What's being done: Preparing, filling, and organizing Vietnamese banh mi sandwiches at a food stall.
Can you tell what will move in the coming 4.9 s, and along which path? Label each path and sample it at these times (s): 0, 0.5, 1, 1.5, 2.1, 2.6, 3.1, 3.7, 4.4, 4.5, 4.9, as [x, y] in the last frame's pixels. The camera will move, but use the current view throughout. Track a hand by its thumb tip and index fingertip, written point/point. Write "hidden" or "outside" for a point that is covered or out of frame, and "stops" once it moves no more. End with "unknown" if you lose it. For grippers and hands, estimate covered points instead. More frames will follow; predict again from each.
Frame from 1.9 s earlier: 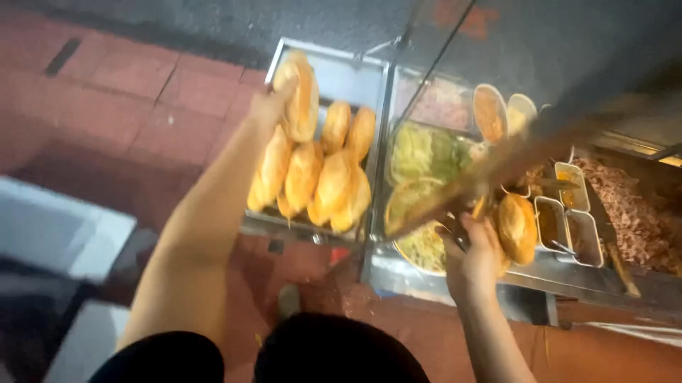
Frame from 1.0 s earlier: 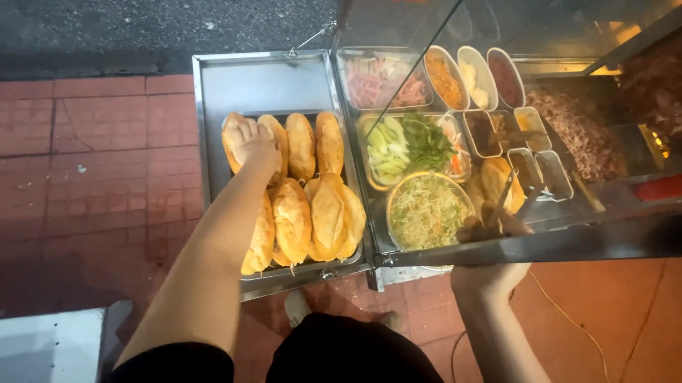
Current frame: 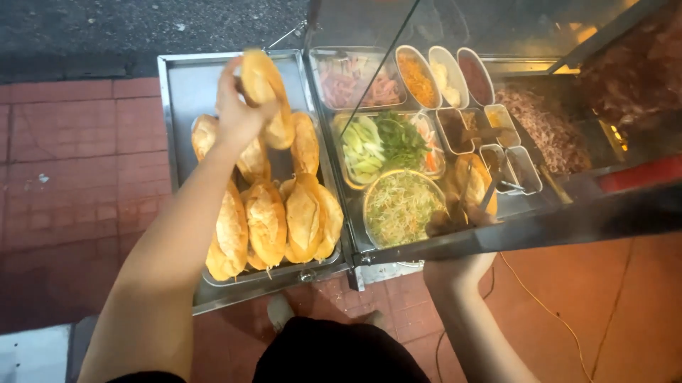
golden baguette roll: [267, 98] [277, 187] [366, 313] [451, 321] [454, 241] [491, 174] [548, 225] [579, 247] [542, 243] [534, 240] [523, 255]
metal tongs with dark grips: [475, 198] [474, 229] [473, 252] [491, 252] stops
large black-handled scissors: hidden hidden [466, 245] [425, 228] [446, 272] [572, 339] [557, 319] [541, 321] [546, 300] stops
left hand: [280, 103]/[244, 60] [231, 169]/[262, 142] [335, 295]/[355, 276] [420, 293]/[442, 283] [423, 224]/[448, 229] [463, 147]/[483, 157] [525, 212]/[526, 213] [555, 196]/[566, 207] [532, 212]/[521, 197] [524, 210]/[514, 196] [517, 241]/[507, 212]
right hand: [473, 208]/[470, 202] [420, 222]/[419, 213] [428, 263]/[432, 250] [408, 237]/[419, 228] [441, 294]/[440, 287] [583, 370]/[532, 357] [557, 338]/[519, 324] [531, 336]/[510, 328] [541, 310]/[517, 323] [548, 312]/[521, 325] [548, 310]/[522, 328]

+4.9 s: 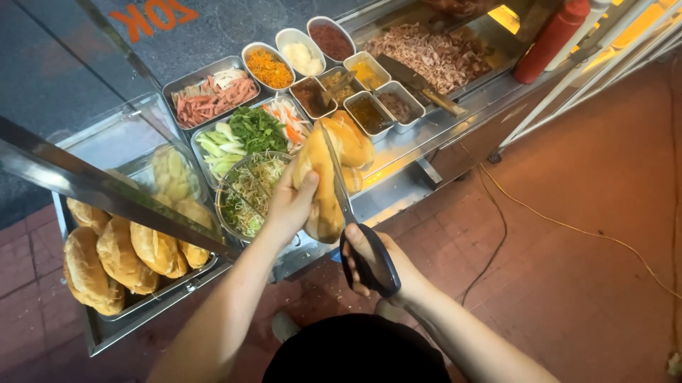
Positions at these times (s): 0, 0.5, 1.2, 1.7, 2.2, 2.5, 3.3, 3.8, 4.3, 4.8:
golden baguette roll: [321, 183] [273, 231] [297, 239] [337, 214] [368, 231] [351, 240] [295, 239] [274, 282] [269, 274] [272, 271]
metal tongs with dark grips: [252, 194] [252, 194] [252, 194] [252, 194] [252, 194] [252, 194] [252, 194] [254, 203] [295, 199] [296, 221]
large black-handled scissors: [350, 217] [359, 234] [318, 201] stops
left hand: [314, 172]/[310, 148] [235, 212]/[271, 202] [284, 231]/[294, 221] [349, 229]/[321, 197] [341, 249]/[343, 210] [346, 238]/[328, 212] [286, 265]/[277, 229] [260, 290]/[276, 272] [260, 284]/[270, 261] [266, 276]/[280, 259]
right hand: [352, 225]/[349, 255] [351, 236]/[365, 253] [316, 209]/[319, 195] [346, 242]/[357, 196] [380, 210]/[366, 214] [347, 222]/[353, 198] [315, 253]/[306, 212] [279, 229]/[281, 215] [325, 227]/[329, 203] [323, 242]/[325, 221]

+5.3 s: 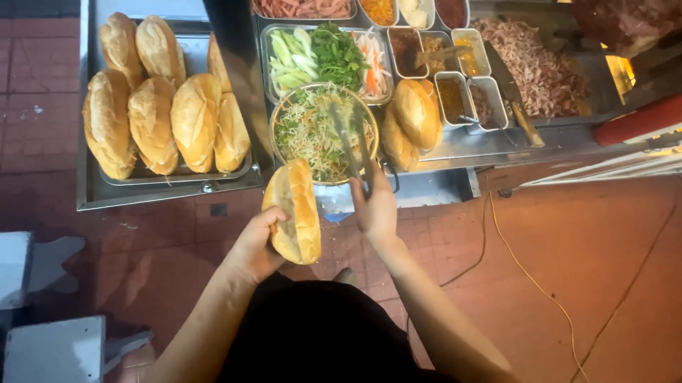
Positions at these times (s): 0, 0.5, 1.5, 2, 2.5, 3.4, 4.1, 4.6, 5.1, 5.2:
golden baguette roll: [293, 212] [296, 215] [297, 213] [294, 211] [300, 208] [330, 117] [332, 130] [347, 133] [343, 139] [344, 139]
metal tongs with dark grips: [353, 147] [323, 133] [328, 143] [340, 152] [347, 154] [365, 155] [362, 172] [366, 160] [373, 145] [371, 146]
left hand: [286, 216]/[304, 203] [291, 218]/[306, 208] [291, 213]/[307, 204] [289, 212]/[304, 204] [292, 210]/[310, 199] [331, 137]/[308, 101] [318, 143]/[327, 123] [341, 164]/[322, 112] [336, 165]/[315, 118] [337, 170]/[318, 123]
right hand: [354, 180]/[370, 157] [328, 167]/[345, 141] [335, 171]/[349, 153] [351, 184]/[360, 158] [351, 182]/[359, 159] [371, 183]/[372, 162] [372, 205]/[387, 167] [369, 188]/[380, 162] [379, 186]/[394, 158] [374, 182]/[386, 156]

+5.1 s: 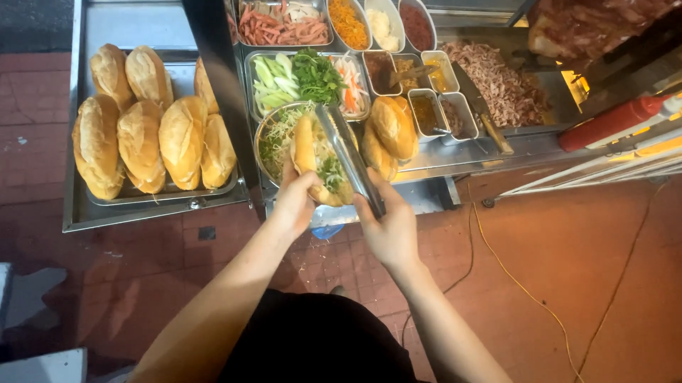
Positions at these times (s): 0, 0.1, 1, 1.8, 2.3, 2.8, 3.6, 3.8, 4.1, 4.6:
golden baguette roll: [323, 157] [325, 157] [319, 160] [240, 231] [50, 133] [135, 40] [163, 77] [151, 72] stops
slender golden baguette roll: [205, 85] [205, 85] [205, 85] [205, 85] [205, 85] [205, 85] [205, 85] [205, 85] [204, 76] [195, 46]
metal tongs with dark grips: [351, 160] [349, 160] [356, 203] [315, 173] [271, 123] [238, 85] [164, 3] [158, 0] [176, 6] [165, 18]
left hand: [318, 182]/[297, 140] [319, 186]/[299, 144] [293, 162]/[306, 144] [224, 218]/[258, 212] [10, 129]/[74, 108] [149, 29]/[138, 37] [180, 83]/[174, 61] [196, 70]/[184, 51] [215, 87]/[182, 58] [203, 44]/[176, 30]
right hand: [359, 197]/[371, 172] [354, 194]/[364, 170] [366, 231]/[369, 203] [343, 188]/[340, 183] [309, 130]/[304, 131] [256, 74]/[260, 61] [264, 39]/[270, 39] [261, 37]/[266, 34] [272, 39]/[276, 40] [261, 43]/[276, 30]

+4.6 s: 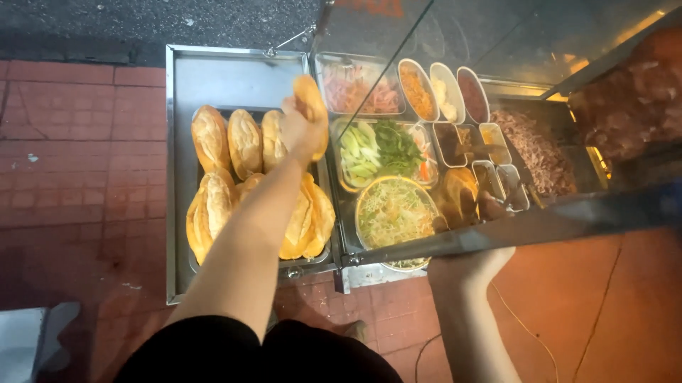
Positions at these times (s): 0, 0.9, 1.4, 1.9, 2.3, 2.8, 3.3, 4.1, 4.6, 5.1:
slender golden baguette roll: [311, 115] [333, 336] [419, 320] [415, 286] [454, 216] [466, 204] [504, 237] [526, 268] [480, 281] [414, 270]
metal tongs with dark grips: [469, 211] [436, 256] [494, 274] stops
large black-handled scissors: [454, 282] [454, 282] [421, 257] [414, 275] [511, 332] [532, 359] [529, 337] [536, 342] [527, 344] [449, 314]
left hand: [324, 118]/[298, 99] [343, 327]/[344, 303] [423, 304]/[438, 298] [406, 267]/[433, 278] [453, 196]/[466, 203] [467, 184]/[479, 196] [515, 226]/[516, 232] [563, 239]/[549, 244] [508, 263]/[494, 261] [412, 237]/[434, 240]
right hand: [494, 205]/[496, 188] [396, 261]/[404, 247] [420, 263]/[422, 255] [405, 299]/[415, 288] [492, 359]/[489, 343] [531, 379]/[501, 380] [522, 344]/[494, 347] [531, 361]/[506, 366] [525, 351]/[504, 362] [443, 326]/[436, 340]

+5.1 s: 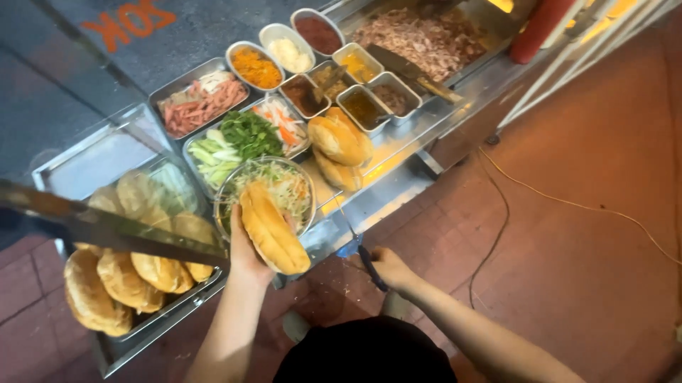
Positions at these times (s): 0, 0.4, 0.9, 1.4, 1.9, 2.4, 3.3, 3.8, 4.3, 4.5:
slender golden baguette roll: [273, 228] [287, 261] [310, 232] [332, 213] [350, 230] [353, 244] [306, 217] [277, 276] stops
metal tongs with dark grips: [252, 187] [252, 187] [252, 187] [252, 187] [252, 187] [252, 187] [252, 187] [257, 205] [255, 192] [265, 189]
large black-handled scissors: [355, 238] [328, 200] [320, 200] stops
left hand: [234, 206]/[267, 192] [262, 242]/[283, 234] [301, 223]/[303, 205] [344, 229]/[329, 207] [332, 244]/[328, 221] [322, 222]/[322, 195] [301, 253]/[300, 227] [271, 290]/[279, 268] [261, 284]/[276, 266] [262, 282]/[276, 263]
right hand: [350, 254]/[362, 268] [330, 209]/[334, 201] [308, 263]/[323, 201] [342, 244]/[345, 190] [353, 224]/[352, 214] [351, 205]/[352, 195] [331, 244]/[322, 193] [295, 240]/[287, 228] [287, 218]/[287, 208] [310, 214]/[311, 191]

